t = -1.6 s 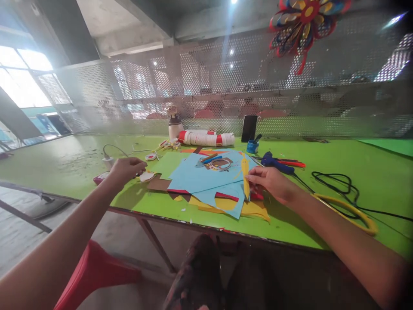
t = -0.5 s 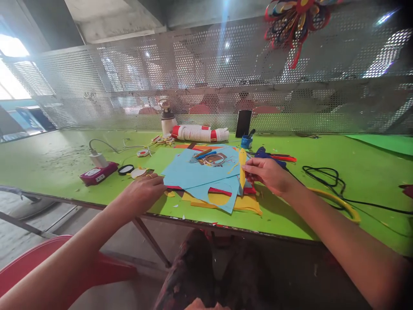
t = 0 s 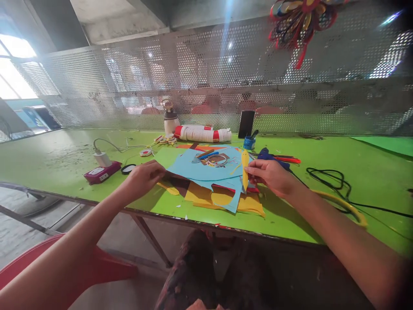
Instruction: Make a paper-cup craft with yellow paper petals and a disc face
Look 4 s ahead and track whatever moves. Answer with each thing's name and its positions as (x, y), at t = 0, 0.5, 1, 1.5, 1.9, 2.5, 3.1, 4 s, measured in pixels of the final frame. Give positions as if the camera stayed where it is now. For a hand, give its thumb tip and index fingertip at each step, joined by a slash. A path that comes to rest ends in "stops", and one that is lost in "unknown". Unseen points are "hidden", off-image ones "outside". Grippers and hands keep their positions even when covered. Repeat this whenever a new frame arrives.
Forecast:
yellow paper cutout with drawn face: (245, 170) (244, 171) (245, 171) (240, 164) (200, 180) (192, 164) (204, 170) (176, 185)
brown paper sheet: (173, 179) (172, 177) (172, 178) (156, 177) (153, 176) (152, 180) (155, 176) (152, 176)
stack of light blue and red paper sheets: (206, 171) (208, 170) (207, 170) (204, 172) (195, 170) (194, 175) (197, 171) (207, 169)
left hand: (163, 175)/(165, 176) (161, 171)/(160, 173) (164, 175)/(165, 172) (160, 183)/(161, 181) (158, 182)/(160, 184) (170, 193)/(170, 195) (158, 186)/(163, 185) (159, 187)/(159, 187)
right hand: (244, 169)/(246, 173) (244, 171)/(245, 174) (244, 170)/(247, 174) (240, 163)/(243, 166) (196, 178)/(203, 181) (192, 164)/(196, 167) (202, 169)/(207, 173) (174, 185)/(179, 189)

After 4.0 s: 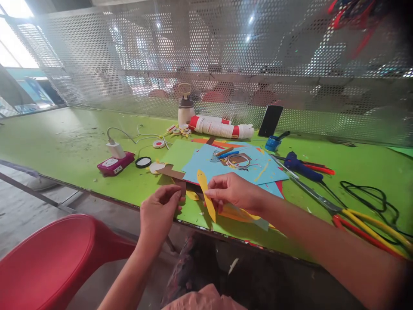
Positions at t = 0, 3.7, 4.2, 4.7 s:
yellow paper cutout with drawn face: (206, 195) (176, 196) stops
scissors with red and yellow handles: (339, 214) hidden (216, 168) (246, 177)

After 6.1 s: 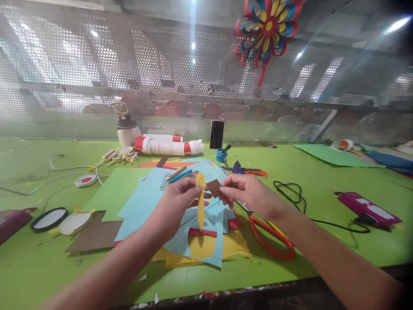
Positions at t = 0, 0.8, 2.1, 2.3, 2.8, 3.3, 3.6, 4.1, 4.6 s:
yellow paper cutout with drawn face: (201, 201) (203, 204) (190, 193) (187, 191) (189, 194) stops
small brown paper piece: (214, 188) (213, 201) (198, 188) (195, 184) (197, 185) (198, 188) (198, 187) (197, 188) (199, 190)
dark blue glue gun: (239, 169) (239, 169) (239, 169) (239, 169) (242, 172) (242, 172) (254, 163) (225, 180) (224, 181)
left hand: (206, 186)/(207, 189) (213, 195)/(213, 195) (198, 187)/(196, 190) (195, 185)/(194, 186) (197, 186)/(197, 184) (198, 188)/(198, 188) (198, 188)/(197, 189) (196, 187)/(195, 190) (198, 189)/(199, 190)
right hand: (220, 191)/(222, 195) (216, 199)/(221, 201) (238, 168)/(241, 172) (243, 162)/(244, 166) (246, 179)/(245, 173) (247, 180)/(246, 171) (253, 169)/(251, 165) (240, 191)/(235, 199) (237, 192)/(233, 200)

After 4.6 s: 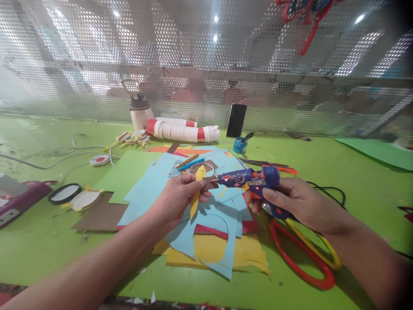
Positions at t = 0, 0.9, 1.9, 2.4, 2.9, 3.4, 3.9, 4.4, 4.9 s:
yellow paper cutout with drawn face: (197, 189) (198, 191) (199, 192) (198, 192) (197, 193) (199, 193) (200, 196) (204, 196) (205, 198)
small brown paper piece: (210, 183) (211, 185) (211, 186) (211, 186) (211, 185) (213, 186) (215, 190) (218, 191) (221, 193)
dark blue glue gun: (253, 181) (255, 180) (257, 181) (258, 180) (261, 181) (282, 158) (275, 170) (279, 175) (279, 175)
left hand: (208, 182)/(210, 183) (209, 184)/(208, 189) (210, 185)/(207, 191) (211, 185)/(209, 191) (209, 184)/(206, 190) (210, 184)/(211, 187) (212, 187)/(209, 193) (215, 189)/(215, 193) (221, 194)/(221, 195)
right hand: (260, 192)/(252, 201) (262, 191)/(258, 204) (263, 191)/(263, 207) (265, 191)/(264, 207) (271, 190)/(269, 206) (277, 167)/(280, 160) (282, 176)/(278, 167) (234, 188)/(232, 187) (229, 193)/(227, 195)

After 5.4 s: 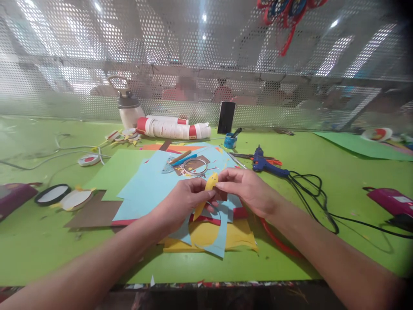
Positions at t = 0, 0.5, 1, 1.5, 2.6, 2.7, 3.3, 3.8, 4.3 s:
yellow paper cutout with drawn face: (206, 194) (215, 178) (219, 193) stops
small brown paper piece: (220, 195) (218, 197) (213, 189) (214, 194) (218, 197) stops
left hand: (219, 193)/(219, 196) (221, 197)/(221, 196) (216, 188)/(210, 191) (219, 190)/(215, 196) stops
right hand: (216, 185)/(217, 187) (227, 175)/(226, 173) (232, 181)/(231, 178) (227, 182)/(226, 181) stops

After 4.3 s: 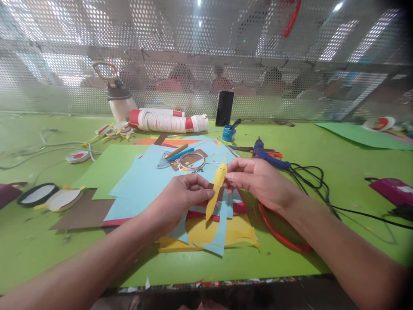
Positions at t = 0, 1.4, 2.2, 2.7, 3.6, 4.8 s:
small brown paper piece: (216, 193) (215, 186) (217, 191) (219, 192) (220, 191) (212, 184)
left hand: (220, 192)/(211, 191) (215, 184)/(206, 187) (217, 190)/(210, 191) (219, 192)/(210, 191) stops
right hand: (225, 177)/(227, 176) (219, 175)/(219, 185) (216, 180)/(220, 189) (217, 180)/(220, 189) (214, 185)/(217, 190) (217, 179)/(221, 191)

